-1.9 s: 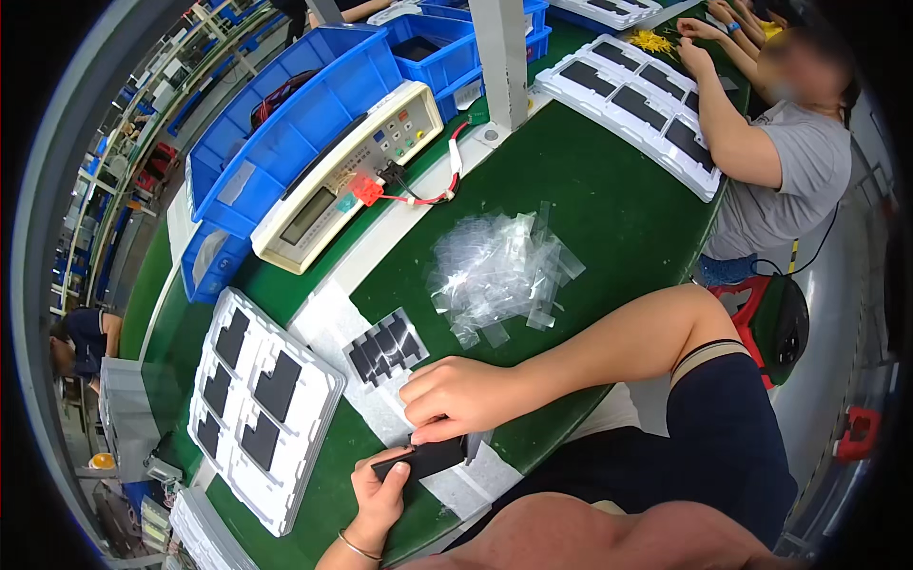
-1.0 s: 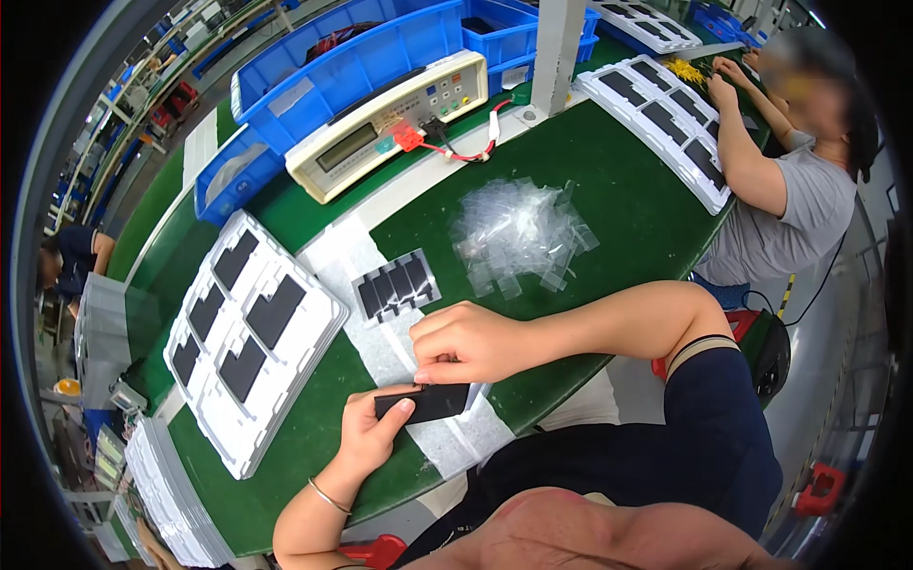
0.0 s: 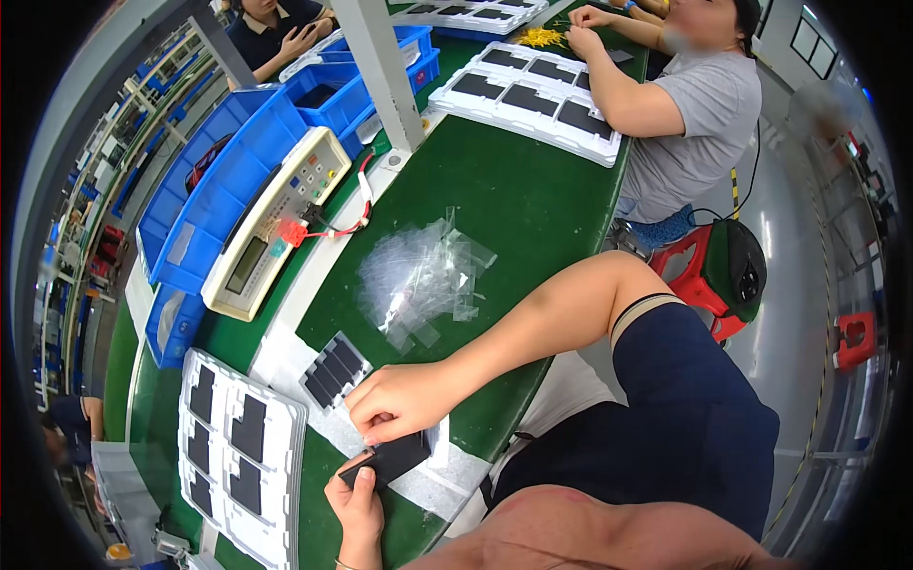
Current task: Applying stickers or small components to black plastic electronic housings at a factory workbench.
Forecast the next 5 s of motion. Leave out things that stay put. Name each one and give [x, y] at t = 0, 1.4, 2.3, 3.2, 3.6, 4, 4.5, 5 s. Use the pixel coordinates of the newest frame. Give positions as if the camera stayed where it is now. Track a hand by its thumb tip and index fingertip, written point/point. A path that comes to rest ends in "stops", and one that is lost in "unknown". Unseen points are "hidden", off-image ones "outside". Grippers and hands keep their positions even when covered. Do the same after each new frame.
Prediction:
black L-shaped housing: [391, 460] [375, 455] [249, 532] [247, 532] [245, 524] [248, 527] stops
clear sheet of black stickers: [435, 437] [435, 437] [435, 437] [435, 437] [435, 437] [435, 437] [449, 468] [375, 445]
left hand: [366, 470]/[369, 455] [357, 466]/[366, 452] [255, 539]/[241, 537] [272, 528]/[250, 526] [269, 523]/[247, 521] [268, 527]/[250, 522] [338, 515]/[319, 499] [358, 446]/[347, 412]
right hand: [374, 442]/[381, 432] [368, 427]/[389, 407] [397, 442]/[395, 435] [351, 321]/[350, 310] [384, 361]/[390, 342] [367, 355]/[371, 343] [493, 480]/[463, 485] [415, 457]/[406, 457]

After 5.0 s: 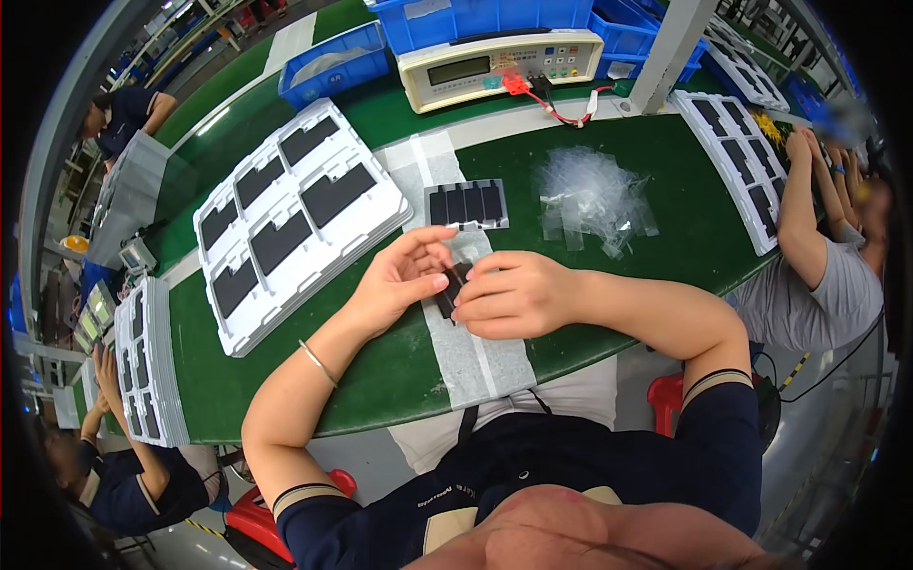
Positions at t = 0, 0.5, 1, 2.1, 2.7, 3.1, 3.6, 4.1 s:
clear sheet of black stickers: [456, 289] [456, 300] [462, 313] [449, 302] [463, 313] [464, 313] [444, 301] [444, 305]
clear protective film: hidden hidden [481, 286] [493, 222] [562, 177] hidden hidden hidden
left hand: [441, 278]/[455, 243] [454, 303]/[461, 291] [465, 321]/[471, 301] [447, 306]/[451, 283] [456, 319]/[465, 288] [457, 320]/[467, 290] [437, 311]/[447, 269] [434, 343]/[448, 301]
right hand: [483, 326]/[479, 319] [483, 307]/[470, 287] [475, 308]/[458, 281] [508, 234]/[490, 212] [555, 175]/[556, 156] [554, 224]/[533, 163] [535, 206]/[521, 177] [523, 249]/[502, 225]

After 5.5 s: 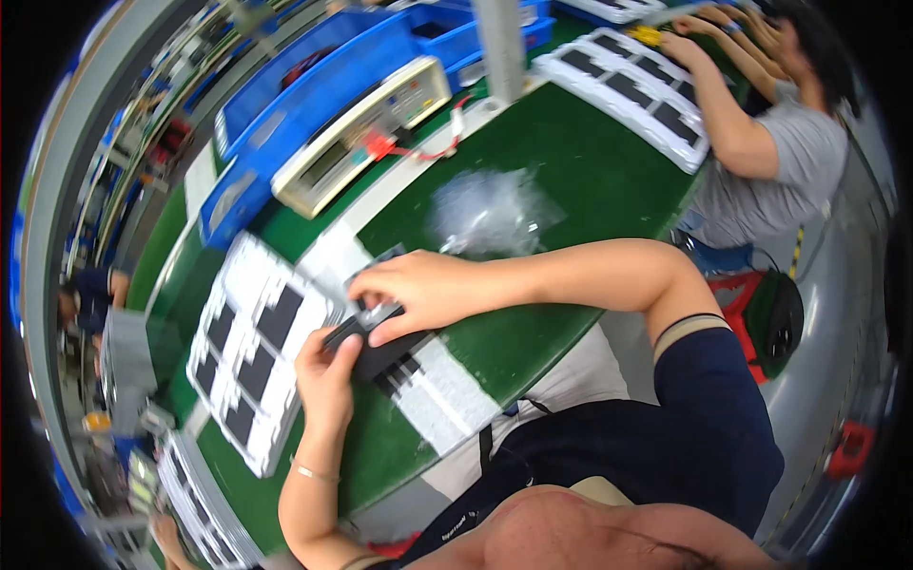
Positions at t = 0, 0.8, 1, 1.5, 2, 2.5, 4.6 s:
black L-shaped housing: [371, 338] [400, 360] [400, 362] [404, 369] [403, 372] [408, 366] [424, 341]
left hand: [354, 339]/[346, 330] [392, 370]/[411, 361] [393, 371]/[412, 363] [396, 376]/[417, 370] [398, 378]/[420, 375] [400, 370]/[418, 372] unknown
right hand: [381, 331]/[360, 296] [402, 335]/[406, 336] [404, 334]/[410, 336] [399, 344]/[400, 339] [397, 346]/[399, 341] [402, 341]/[414, 338] [464, 328]/[455, 329]

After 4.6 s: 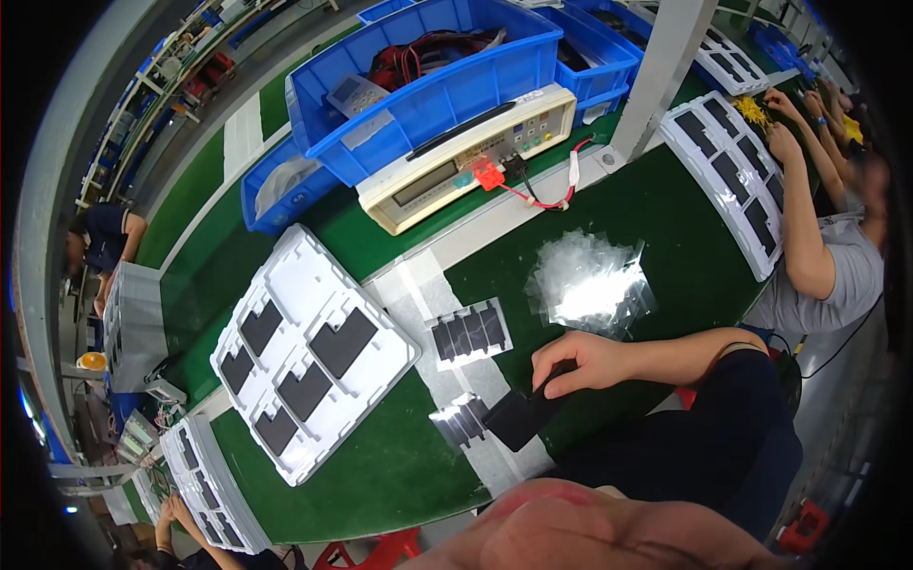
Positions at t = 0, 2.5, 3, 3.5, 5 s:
black L-shaped housing: [522, 415] [524, 403] [514, 400] [534, 363] [540, 390]
clear sheet of black stickers: [461, 420] [461, 420] [461, 420] [461, 420] [458, 401]
right hand: [550, 397]/[539, 393] [546, 386]/[536, 383] [532, 383]/[525, 376] [549, 357]/[547, 350] [572, 426]/[523, 380]

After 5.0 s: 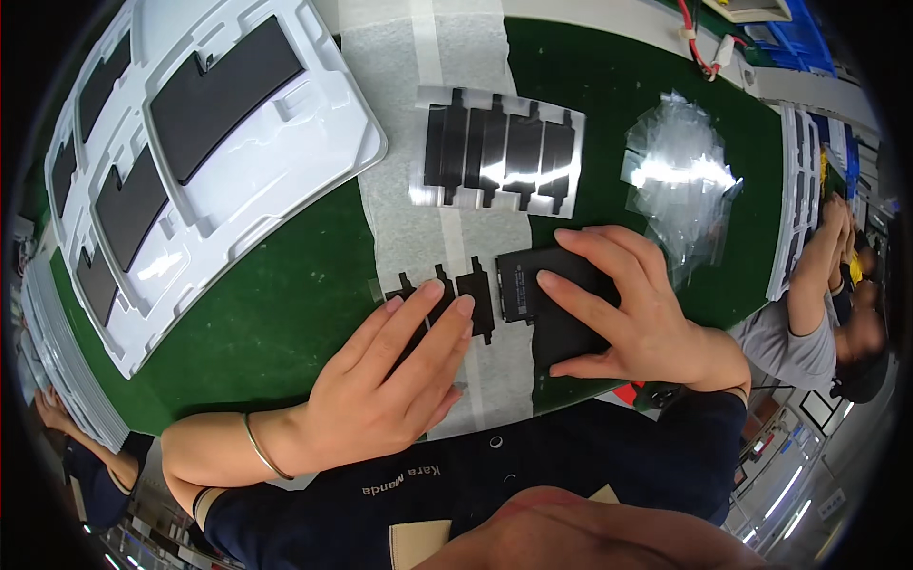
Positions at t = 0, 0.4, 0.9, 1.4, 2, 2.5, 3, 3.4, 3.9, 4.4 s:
black L-shaped housing: [556, 299] [543, 312] [542, 313] [541, 315] [537, 311] [538, 308] [546, 294] [475, 268] [462, 283] [436, 276]
clear sheet of black stickers: [442, 304] [442, 305] [440, 306] [440, 308] [436, 304] [443, 293] [472, 297] [510, 220] [501, 211] [550, 279]
left hand: [441, 391]/[453, 336] [443, 391]/[453, 342] [449, 393]/[455, 336] [450, 393]/[455, 338] [445, 373]/[454, 342] [454, 375]/[487, 316] [416, 286]/[368, 189] [429, 281]/[370, 133] [427, 295]/[369, 149] [411, 293]/[367, 155]

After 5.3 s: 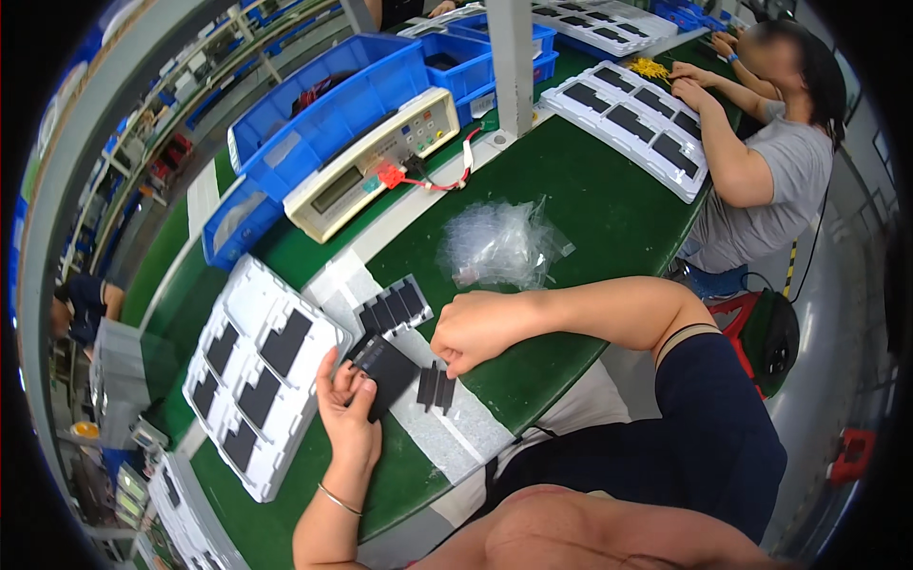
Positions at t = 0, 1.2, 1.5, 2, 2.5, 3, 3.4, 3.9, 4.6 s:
black L-shaped housing: [382, 373] [410, 389] [410, 390] [401, 386] [394, 375] [392, 362] [391, 381] [389, 384] [384, 374]
left hand: [377, 386]/[336, 349] [386, 390]/[392, 383] [388, 389]/[392, 386] [379, 382]/[376, 381] [391, 383]/[371, 370] [415, 400]/[359, 360] [390, 398]/[359, 351] [401, 403]/[364, 361] [376, 401]/[334, 348]
right hand: [456, 373]/[467, 354] [426, 375]/[423, 366] [424, 379]/[428, 367] [412, 383]/[424, 363] [400, 374]/[414, 358] [400, 371]/[409, 353] [408, 365]/[397, 339] [405, 345]/[404, 336] [408, 362]/[391, 332]

